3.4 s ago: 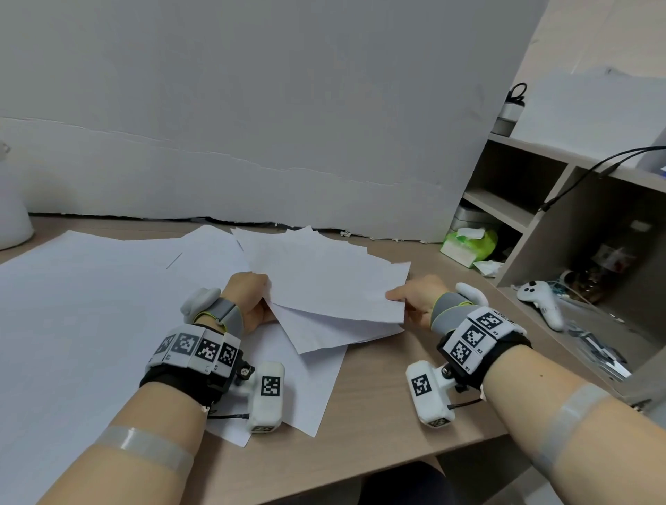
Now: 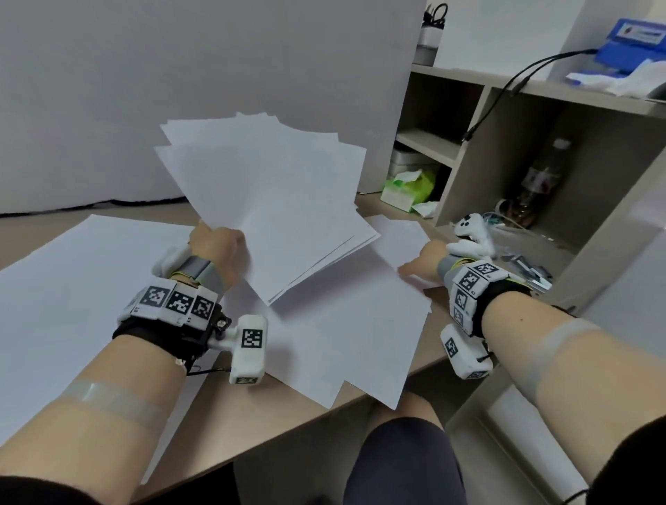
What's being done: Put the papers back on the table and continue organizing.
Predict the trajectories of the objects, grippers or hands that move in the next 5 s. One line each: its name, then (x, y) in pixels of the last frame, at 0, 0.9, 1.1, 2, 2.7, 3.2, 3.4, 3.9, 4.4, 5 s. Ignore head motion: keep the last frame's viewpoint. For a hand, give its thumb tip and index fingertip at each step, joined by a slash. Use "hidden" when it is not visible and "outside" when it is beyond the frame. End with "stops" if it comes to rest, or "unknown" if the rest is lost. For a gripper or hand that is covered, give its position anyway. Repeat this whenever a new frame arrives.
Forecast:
stack of white papers: (271, 198) (272, 211) (273, 212) (273, 214) (271, 214) (271, 216) (272, 214) (296, 225) (266, 271) (256, 289)
few loose white sheets: (369, 312) (376, 318) (376, 318) (378, 311) (392, 290) (379, 301) (387, 292) (397, 151) (207, 206) (219, 265)
left hand: (246, 231)/(239, 227) (244, 248)/(235, 230) (245, 248)/(236, 230) (241, 246)/(231, 233) (240, 247)/(230, 236) (242, 247)/(232, 239) (241, 246)/(232, 240) (279, 252)/(255, 240) (218, 268)/(217, 260) (163, 236)/(200, 262)
right hand: (404, 272)/(419, 270) (401, 277)/(442, 263) (397, 276)/(441, 262) (424, 294)/(426, 286) (426, 268)/(435, 270) (414, 303)/(423, 293) (418, 272)/(427, 270) (413, 84)/(427, 89) (244, 237)/(251, 225) (267, 304)/(261, 296)

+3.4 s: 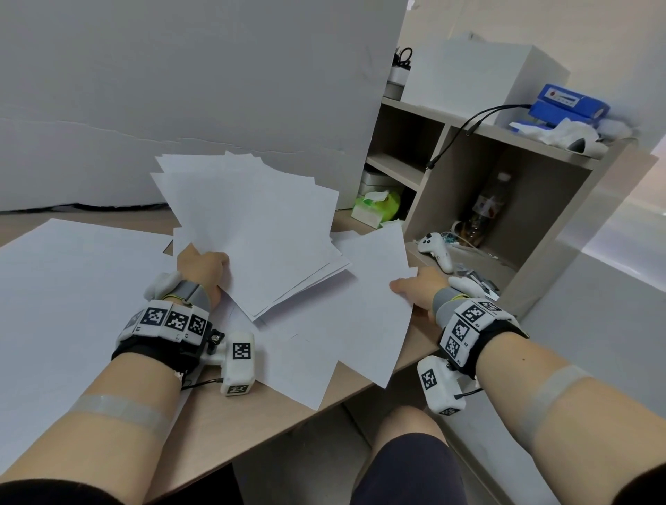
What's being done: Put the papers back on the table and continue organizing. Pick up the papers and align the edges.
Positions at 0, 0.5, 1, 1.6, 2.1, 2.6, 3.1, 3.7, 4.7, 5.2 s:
stack of white papers: (255, 226) (280, 237) (253, 280) (241, 298) (234, 289) (235, 292) (222, 257) (215, 201) (208, 205) (208, 191)
few loose white sheets: (362, 302) (378, 176) (202, 216) (207, 273) (223, 269) (225, 274) hidden hidden hidden hidden
left hand: (223, 255)/(212, 249) (263, 262)/(239, 250) (202, 276)/(202, 269) (146, 244)/(181, 270) (143, 301)/(156, 293) (163, 295)/(162, 291) (154, 279)/(163, 256) (139, 254)/(145, 218) (157, 189)/(132, 151) (152, 170)/(121, 127)
right hand: (391, 284)/(398, 282) (394, 121)/(404, 125) (236, 247)/(244, 236) (253, 313)/(249, 304) (310, 287)/(305, 265) (311, 287)/(291, 276) (297, 259)/(322, 252) (269, 211)/(297, 215) (257, 188)/(273, 168) (255, 178)/(269, 160)

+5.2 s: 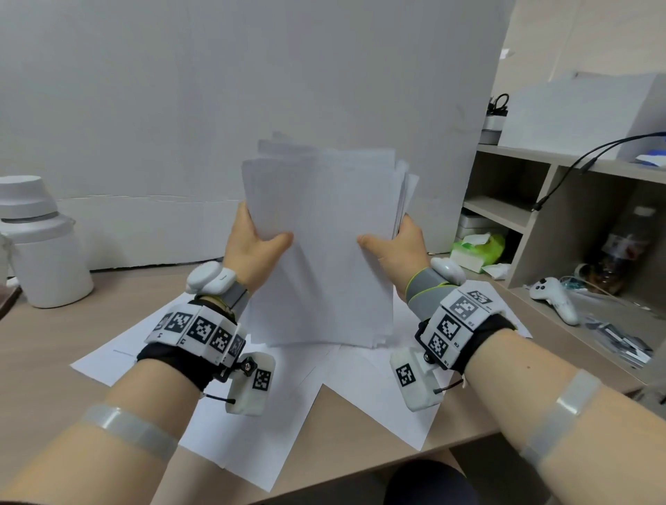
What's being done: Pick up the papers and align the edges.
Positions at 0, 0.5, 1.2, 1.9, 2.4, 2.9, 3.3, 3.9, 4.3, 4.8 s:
stack of white papers: (325, 248) (323, 259) (307, 237) (279, 208) (258, 223) (256, 246) (258, 244) (256, 237) (254, 249) (255, 247)
left hand: (289, 235)/(271, 207) (280, 253)/(266, 243) (272, 246)/(269, 235) (232, 244)/(222, 240) (199, 247)/(195, 233) (202, 232)/(169, 201) (201, 230)/(177, 192) (195, 219)/(152, 186) (200, 232)/(165, 229) (203, 237)/(201, 236)
right hand: (360, 236)/(371, 221) (356, 259)/(366, 247) (362, 263)/(372, 255) (345, 232)/(349, 228) (316, 218)/(318, 217) (311, 233)/(321, 209) (311, 223)/(317, 192) (310, 215)/(327, 185) (307, 232)/(330, 212) (305, 242)/(304, 238)

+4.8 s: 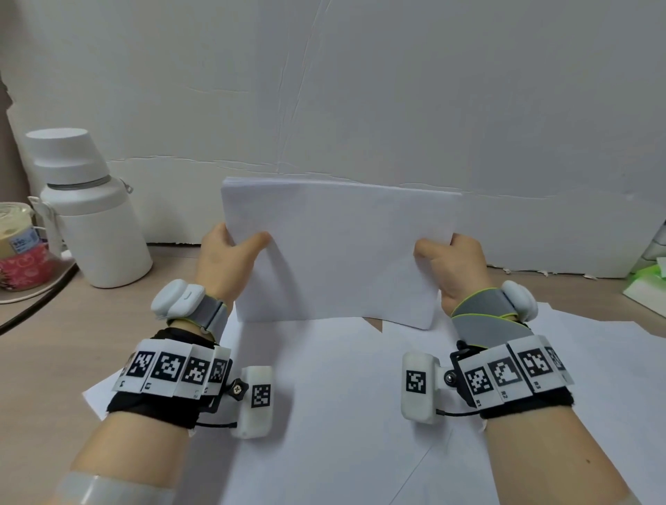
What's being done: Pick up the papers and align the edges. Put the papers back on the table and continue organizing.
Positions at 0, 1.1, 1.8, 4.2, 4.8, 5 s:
stack of white papers: (339, 252) (341, 253) (379, 260) (470, 348) (470, 345) (460, 346)
overlapping loose white sheets: (456, 456) (456, 456) (456, 456) (603, 428) outside outside
left hand: (269, 233)/(268, 228) (273, 264)/(278, 244) (299, 259)/(295, 244) (457, 380)/(455, 374) (449, 377)/(448, 368) (449, 368)/(447, 364)
right hand: (413, 252)/(410, 244) (412, 262)/(412, 251) (465, 278)/(455, 258) outside outside outside

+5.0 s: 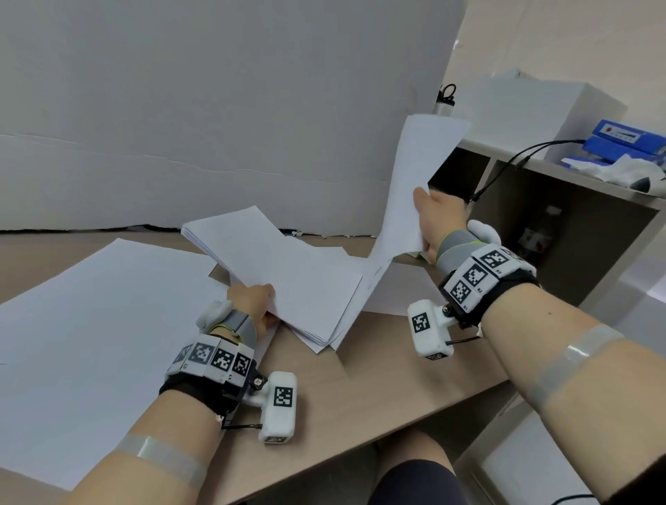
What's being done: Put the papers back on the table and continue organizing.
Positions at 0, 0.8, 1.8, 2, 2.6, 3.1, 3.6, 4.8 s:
stack of white papers: (279, 273) (257, 262) (263, 272) (262, 280) (285, 284) (300, 278) (305, 280) (297, 282)
overlapping loose white sheets: (401, 213) (353, 178) (350, 277) (343, 270) (348, 265) hidden hidden hidden
left hand: (274, 291)/(270, 286) (273, 280)/(275, 276) (307, 278)/(313, 280) (305, 315)/(311, 295) (273, 292)/(269, 289) (291, 291)/(279, 290) (278, 303)/(269, 298) (279, 299)/(272, 295)
right hand: (414, 191)/(414, 214) (419, 145)/(408, 156) (401, 240)/(395, 251) (391, 240)/(392, 257) (396, 254)/(396, 257) (351, 288)/(350, 288) (406, 281)/(404, 284) (374, 299)/(378, 304)

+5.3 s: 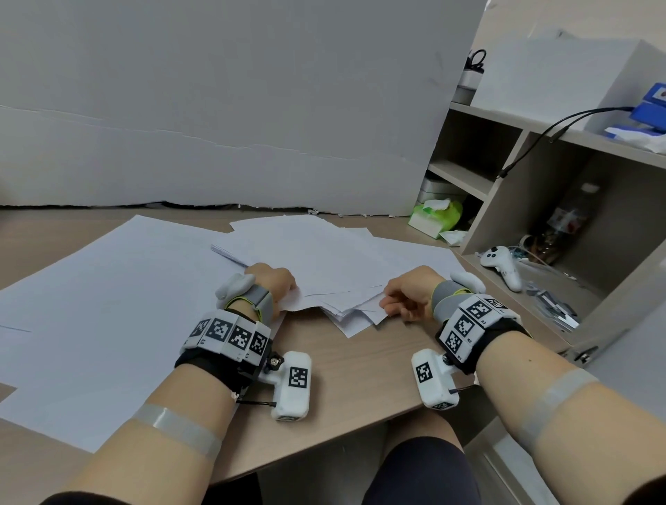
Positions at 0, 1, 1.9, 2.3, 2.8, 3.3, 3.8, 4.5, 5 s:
stack of white papers: (312, 262) (288, 201) (290, 214) (291, 217) (278, 245) (280, 244) (295, 221) (296, 224) (306, 251)
fanned loose white sheets: (416, 260) (379, 286) (384, 321) (380, 322) (366, 342) (351, 335) (379, 302) (406, 170) (384, 116)
left hand: (290, 287)/(280, 277) (276, 247)/(261, 229) (277, 254)/(263, 235) (278, 255)/(265, 237) (272, 271)/(263, 256) (275, 269)/(261, 258) (283, 254)/(268, 246) (277, 259)/(269, 243) (287, 272)/(279, 256)
right hand: (392, 295)/(390, 296) (385, 292)/(399, 295) (372, 308)/(412, 299) (376, 302)/(411, 285) (389, 293)/(405, 292) (359, 290)/(371, 292) (407, 242)/(413, 246) (453, 143)/(442, 156) (426, 112)/(425, 106)

